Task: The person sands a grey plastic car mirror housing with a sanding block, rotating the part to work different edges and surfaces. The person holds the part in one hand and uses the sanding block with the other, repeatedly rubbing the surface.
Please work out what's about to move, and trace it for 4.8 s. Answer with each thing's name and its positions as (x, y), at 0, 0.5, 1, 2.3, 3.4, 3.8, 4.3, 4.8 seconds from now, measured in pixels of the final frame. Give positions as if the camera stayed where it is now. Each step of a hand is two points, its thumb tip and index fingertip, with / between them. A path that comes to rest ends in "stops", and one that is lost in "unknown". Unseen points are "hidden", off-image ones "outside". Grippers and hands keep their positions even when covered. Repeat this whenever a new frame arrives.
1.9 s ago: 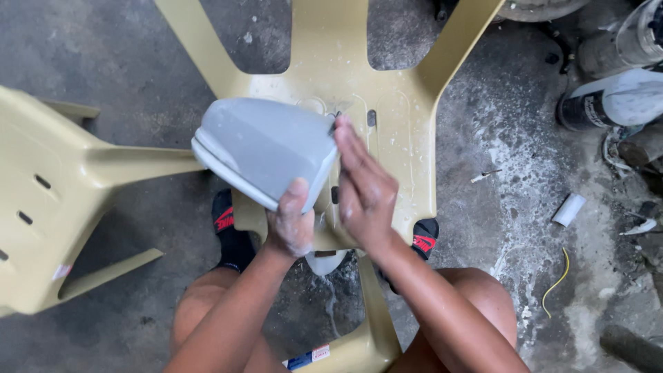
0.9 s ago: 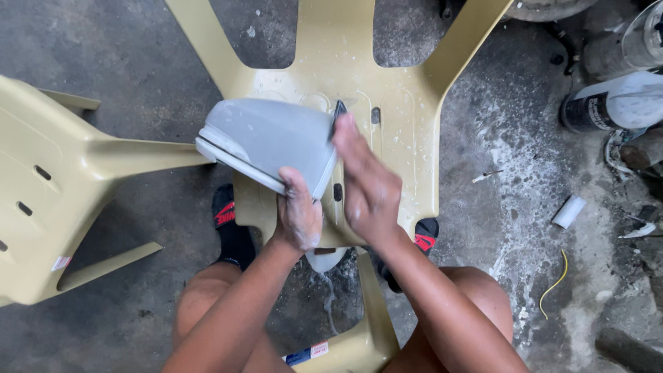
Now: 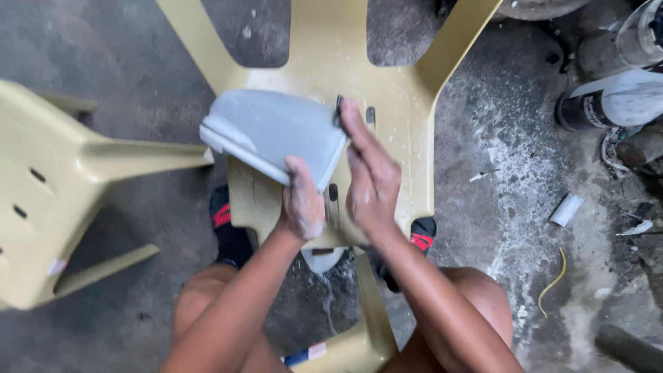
grey plastic car mirror housing: (276, 138) (280, 140) (307, 146) (308, 149) (316, 155) (314, 160) stops
dark sandpaper sanding block: (340, 114) (351, 126) (428, 120) (361, 194) (390, 176) (392, 165) (374, 186) (453, 114)
left hand: (289, 160)/(324, 135) (295, 161)/(321, 138) (327, 192)/(272, 143) (356, 178)/(352, 166) (364, 179)/(365, 164) (369, 181)/(371, 166) (357, 181)/(358, 162) (331, 182)/(330, 149)
right hand: (360, 156)/(353, 112) (364, 155)/(363, 113) (447, 114)/(459, 95) (385, 169)/(390, 161) (419, 132)/(410, 125) (415, 122)/(407, 122) (419, 134)/(405, 139) (485, 98)/(467, 102)

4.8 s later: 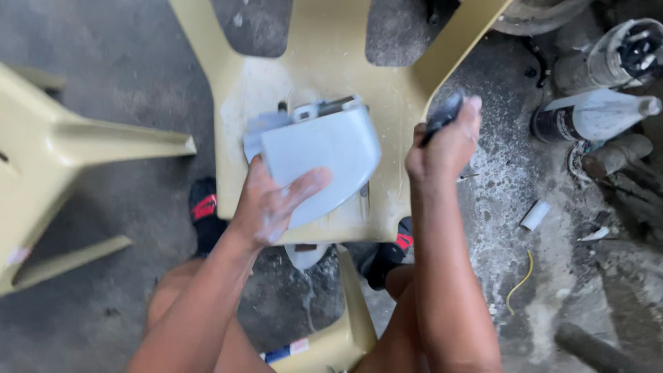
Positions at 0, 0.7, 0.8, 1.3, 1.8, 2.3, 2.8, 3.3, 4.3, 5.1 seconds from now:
grey plastic car mirror housing: (313, 155) (303, 164) (304, 162) (290, 139) (270, 131) (258, 137) (264, 138) (264, 156) (249, 134) (256, 118)
dark sandpaper sanding block: (442, 118) (409, 128) (398, 118) (387, 109) (346, 121) (355, 120) (351, 105) (335, 133) (362, 125) (327, 159)
left hand: (325, 176)/(324, 144) (294, 187)/(302, 143) (294, 184)/(302, 139) (320, 156)/(315, 138) (325, 139)/(325, 128) (338, 140)/(343, 136) (335, 135)/(336, 126) (317, 145)/(314, 134) (345, 156)/(340, 160) (259, 116)/(260, 97)
right hand: (473, 105)/(456, 108) (439, 103)/(419, 108) (422, 108)/(411, 103) (402, 123)/(409, 81) (344, 135)/(352, 94) (360, 126)/(362, 93) (355, 129)/(357, 96) (343, 162)/(348, 128) (373, 131)/(375, 99) (354, 162)/(335, 147)

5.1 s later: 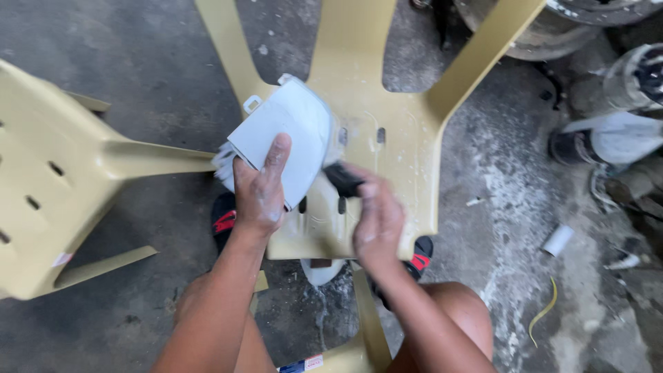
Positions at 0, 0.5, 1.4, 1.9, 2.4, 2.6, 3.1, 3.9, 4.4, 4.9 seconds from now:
grey plastic car mirror housing: (280, 140) (303, 162) (349, 181) (346, 170) (325, 173) (323, 175) (312, 176) (342, 155) (374, 240) outside
dark sandpaper sanding block: (345, 179) (378, 171) (411, 148) (427, 136) (390, 140) (375, 146) (359, 146) (406, 134) (416, 181) (402, 272)
left hand: (283, 139)/(284, 121) (286, 174)/(295, 137) (340, 142)/(375, 152) (398, 251)/(381, 167) (334, 188)/(318, 189) (328, 190)/(327, 180) (314, 197)/(318, 176) (326, 228)/(332, 212) (357, 307)/(340, 304) outside
right hand: (370, 182)/(352, 168) (385, 156)/(385, 132) (418, 165)/(427, 139) (434, 149)/(421, 146) (402, 154)/(399, 125) (377, 163)/(381, 130) (366, 165)/(359, 135) (419, 125)/(397, 116) (430, 179)/(422, 156) (412, 261)/(391, 247)

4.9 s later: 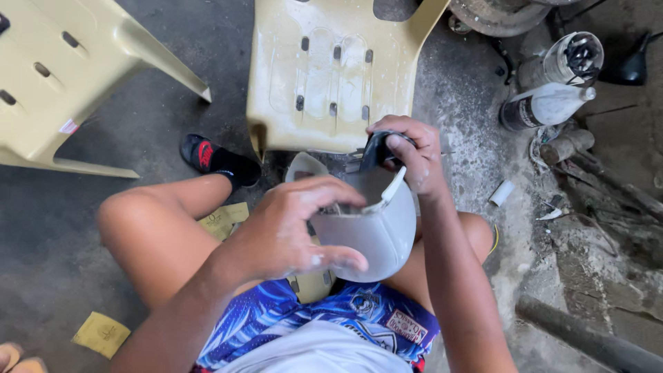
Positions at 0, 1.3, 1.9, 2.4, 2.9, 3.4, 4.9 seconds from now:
grey plastic car mirror housing: (357, 216) (316, 123) (314, 164) (318, 170) (310, 165) stops
dark sandpaper sanding block: (381, 150) (381, 145) (395, 203) (402, 201) (399, 192) (394, 192) (359, 215)
left hand: (367, 270)/(361, 202) (318, 163)/(327, 141) (329, 215)/(327, 181) (323, 218)/(322, 182) (320, 210)/(317, 176) (329, 217)/(324, 191) (318, 189)/(321, 170)
right hand: (389, 138)/(374, 131) (361, 165)/(397, 140) (392, 207)/(394, 188) (398, 199)/(400, 184) (389, 194)/(395, 182) (389, 201)/(395, 185) (354, 224)/(351, 202)

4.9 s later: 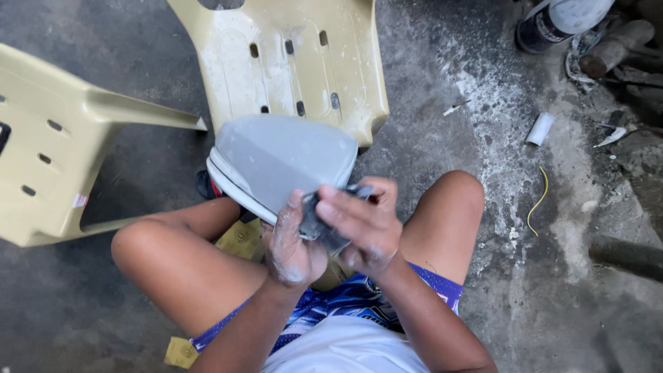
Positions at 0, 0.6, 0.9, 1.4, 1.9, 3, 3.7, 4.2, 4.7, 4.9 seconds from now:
grey plastic car mirror housing: (282, 170) (287, 175) (285, 177) (289, 179) (282, 166) (239, 136) (198, 62) (196, 73) (191, 67) (201, 81)
dark sandpaper sanding block: (331, 216) (349, 159) (363, 175) (352, 157) (325, 181) (329, 119) (291, 55) (268, 52) (291, 58) (284, 39)
left hand: (294, 195)/(297, 172) (299, 189)/(298, 160) (303, 191)/(294, 163) (298, 182)/(299, 158) (304, 168)/(307, 147) (309, 149)/(308, 143) (214, 46)/(214, 40) (265, 73)/(266, 71) (277, 67)/(270, 72) (281, 70)/(274, 71)
right hand: (332, 226)/(317, 206) (353, 180)/(348, 152) (363, 183)/(366, 165) (357, 182)/(348, 145) (331, 200)/(323, 158) (335, 150)/(331, 112) (315, 50)/(305, 26) (268, 52)/(270, 24) (300, 63)/(290, 75) (297, 49)/(284, 52)

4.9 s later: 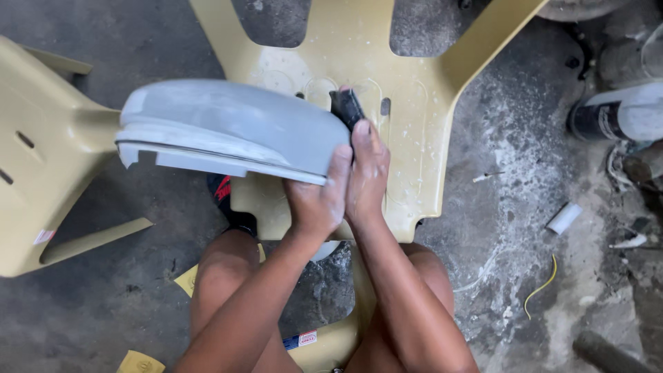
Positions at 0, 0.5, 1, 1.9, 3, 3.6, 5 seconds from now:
grey plastic car mirror housing: (233, 131) (226, 132) (199, 104) (213, 115) (230, 131) (264, 152) (248, 151)
dark sandpaper sanding block: (347, 109) (344, 125) (317, 192) hidden (341, 253) (341, 169) (339, 169)
left hand: (332, 138)/(322, 133) (331, 132)/(324, 131) (173, 132)/(192, 85) (156, 141)/(191, 104) (259, 125)/(275, 101) (287, 131)/(321, 113) (205, 140)/(265, 118)
right hand: (362, 131)/(341, 118) (358, 133)/(337, 148) (323, 183)/(304, 184) (276, 189)/(279, 170) (324, 243)/(325, 222) (344, 178)/(341, 127) (333, 159)/(342, 108)

